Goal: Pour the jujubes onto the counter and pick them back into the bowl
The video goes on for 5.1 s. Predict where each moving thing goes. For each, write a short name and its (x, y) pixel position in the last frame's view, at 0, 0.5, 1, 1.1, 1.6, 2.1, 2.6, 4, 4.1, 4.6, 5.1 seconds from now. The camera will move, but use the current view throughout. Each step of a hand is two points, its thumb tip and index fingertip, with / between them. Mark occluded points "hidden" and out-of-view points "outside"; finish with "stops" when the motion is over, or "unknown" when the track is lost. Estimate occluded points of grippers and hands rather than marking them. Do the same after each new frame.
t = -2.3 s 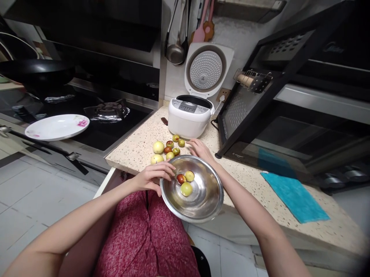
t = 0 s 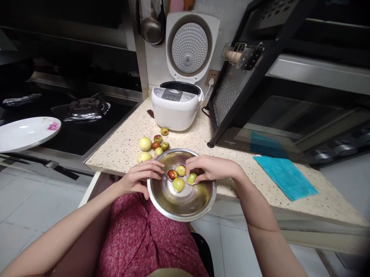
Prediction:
yellow-green jujube: (165, 132) (165, 132) (163, 132) (164, 133) (174, 136) (168, 181) (167, 187) stops
green jujube with brown speckles: (165, 145) (165, 145) (165, 145) (165, 145) (165, 145) (165, 145) (165, 145) (174, 138) (179, 137) (181, 164) (179, 189)
right hand: (191, 183)/(188, 182) (188, 146)/(185, 147) (169, 135)/(158, 132) (168, 135)/(159, 131) (173, 139)/(170, 135) (169, 189)/(163, 181) (168, 195)/(162, 188) (173, 144)/(169, 136) (177, 143)/(172, 135) (184, 173)/(179, 163) (184, 194)/(170, 193)

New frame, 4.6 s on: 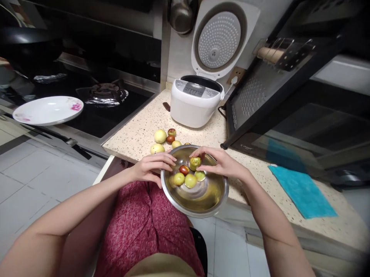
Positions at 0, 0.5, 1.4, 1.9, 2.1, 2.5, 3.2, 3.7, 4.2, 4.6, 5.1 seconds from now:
green jujube with brown speckles: (195, 162) (191, 186) (187, 191) stops
red and green jujube: (172, 133) (172, 133) (172, 133) (172, 133) (171, 133) (178, 133) (193, 158) (189, 162) (189, 164) (192, 169) (192, 169)
right hand: (197, 171)/(193, 160) (196, 192)/(183, 188) (193, 191)/(185, 186) (177, 134)/(171, 130) (173, 136)/(167, 132) (178, 137)/(175, 131) (194, 164)/(186, 156) (191, 167)/(183, 162) (190, 170)/(183, 164) (191, 145)/(186, 143) (171, 145)/(169, 140)

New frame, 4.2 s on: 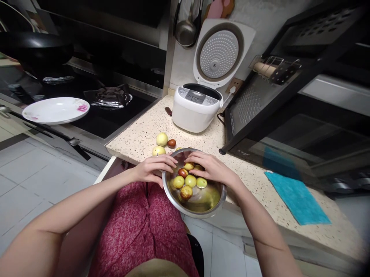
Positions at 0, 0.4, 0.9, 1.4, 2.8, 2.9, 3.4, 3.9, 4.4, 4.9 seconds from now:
stainless steel bowl: (194, 182) (195, 183) (194, 184) (193, 183) (194, 183) (195, 183) (205, 187) (205, 188) (205, 193) (208, 181)
dark red jujube: (172, 143) (172, 143) (173, 142) (191, 142) (197, 170) (205, 171) stops
red-brown jujube: hidden hidden hidden hidden hidden hidden (189, 151) (189, 150) (195, 146) (203, 160)
left hand: (166, 188)/(174, 174) (166, 189)/(174, 175) (166, 188)/(174, 175) (166, 187)/(174, 175) (164, 189)/(175, 174) (164, 190)/(175, 174) (178, 197)/(186, 185) (176, 193)/(183, 185) (174, 194)/(182, 186) (177, 183)/(189, 173)
right hand: (189, 172)/(183, 166) (191, 148)/(186, 146) (171, 147)/(170, 142) (188, 149)/(187, 140) (199, 172)/(196, 169) (201, 164)/(197, 161) (196, 149)/(193, 148) (190, 151)/(187, 147) (194, 152)/(191, 145) (205, 165)/(199, 158)

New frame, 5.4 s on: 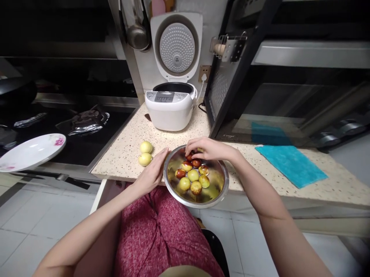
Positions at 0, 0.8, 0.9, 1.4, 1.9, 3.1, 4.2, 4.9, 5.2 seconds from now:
stainless steel bowl: (196, 175) (196, 176) (196, 176) (199, 179) (200, 178) (197, 178) (190, 173) (190, 173) (186, 166)
yellow jujube: (161, 156) (158, 156) (158, 157) (155, 161) (172, 174) (182, 165) (181, 170) (181, 171) (180, 166)
left hand: (166, 168)/(169, 150) (161, 168)/(168, 156) (160, 168)/(168, 157) (156, 165)/(157, 156) (171, 176)/(172, 174) (172, 192)/(175, 188) (164, 191)/(174, 181) (164, 190)/(174, 180) (163, 183)/(172, 174)
right hand: (190, 157)/(187, 160) (186, 153)/(183, 156) (186, 152)/(183, 155) (182, 155)/(178, 156) (177, 183)/(168, 171) (186, 177)/(174, 163) (184, 175)/(172, 171) (185, 176)/(178, 170) (183, 171)/(175, 166)

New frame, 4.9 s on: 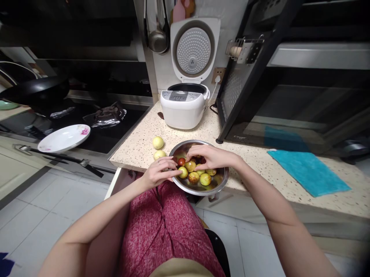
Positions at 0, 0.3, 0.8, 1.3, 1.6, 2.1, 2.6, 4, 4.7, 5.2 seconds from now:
stainless steel bowl: (199, 168) (195, 161) stops
large pale yellow jujube: (160, 155) (160, 155) (160, 156) (161, 156) (160, 157) (166, 155) (176, 155) (196, 151) stops
large pale yellow jujube: (158, 142) (158, 142) (158, 142) (158, 142) (158, 142) (158, 142) (158, 142) (158, 144) (167, 153) (185, 159)
left hand: (174, 180)/(183, 172) (173, 174)/(182, 167) (164, 165)/(173, 155) (164, 159)/(165, 151) (164, 161)/(165, 151) (167, 162)/(168, 149) (174, 162)/(180, 153) (160, 148)/(161, 138) (167, 159)/(170, 150) (179, 169)/(187, 161)
right hand: (194, 170)/(187, 164) (192, 165)/(184, 160) (190, 165)/(182, 163) (190, 153)/(186, 153) (191, 150)/(187, 151) (189, 151)/(184, 152) (183, 162)/(176, 152) (194, 157)/(185, 145) (187, 157)/(181, 148) (186, 168)/(179, 153)

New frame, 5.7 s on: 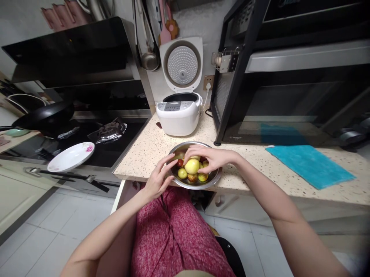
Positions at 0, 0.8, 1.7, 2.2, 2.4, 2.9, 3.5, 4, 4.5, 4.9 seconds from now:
stainless steel bowl: (195, 165) (195, 165) (196, 162) (198, 159) (197, 156) (204, 149) (205, 141) (206, 135) (209, 138) (209, 139)
large pale yellow jujube: (193, 156) (193, 156) (193, 156) (193, 152) (189, 151) (183, 147) (180, 142) (172, 141) stops
large pale yellow jujube: (192, 165) (198, 166) (198, 166) (195, 162) (185, 159) (178, 155) (181, 152) (178, 154) (177, 155) (176, 156)
left hand: (173, 176)/(178, 161) (172, 178)/(179, 161) (177, 177)/(177, 157) (180, 176)/(176, 150) (188, 174)/(179, 144) (188, 163)/(185, 142) (187, 159)/(183, 142) (186, 158)/(182, 141) (187, 165)/(180, 141) (186, 167)/(180, 142)
right hand: (199, 173)/(183, 166) (195, 154)/(190, 150) (199, 142)/(201, 140) (211, 149)/(224, 154) (209, 142)/(222, 148) (210, 132)/(221, 136) (207, 122)/(215, 122) (204, 118)/(211, 116) (205, 119)/(213, 119) (209, 123)/(218, 122)

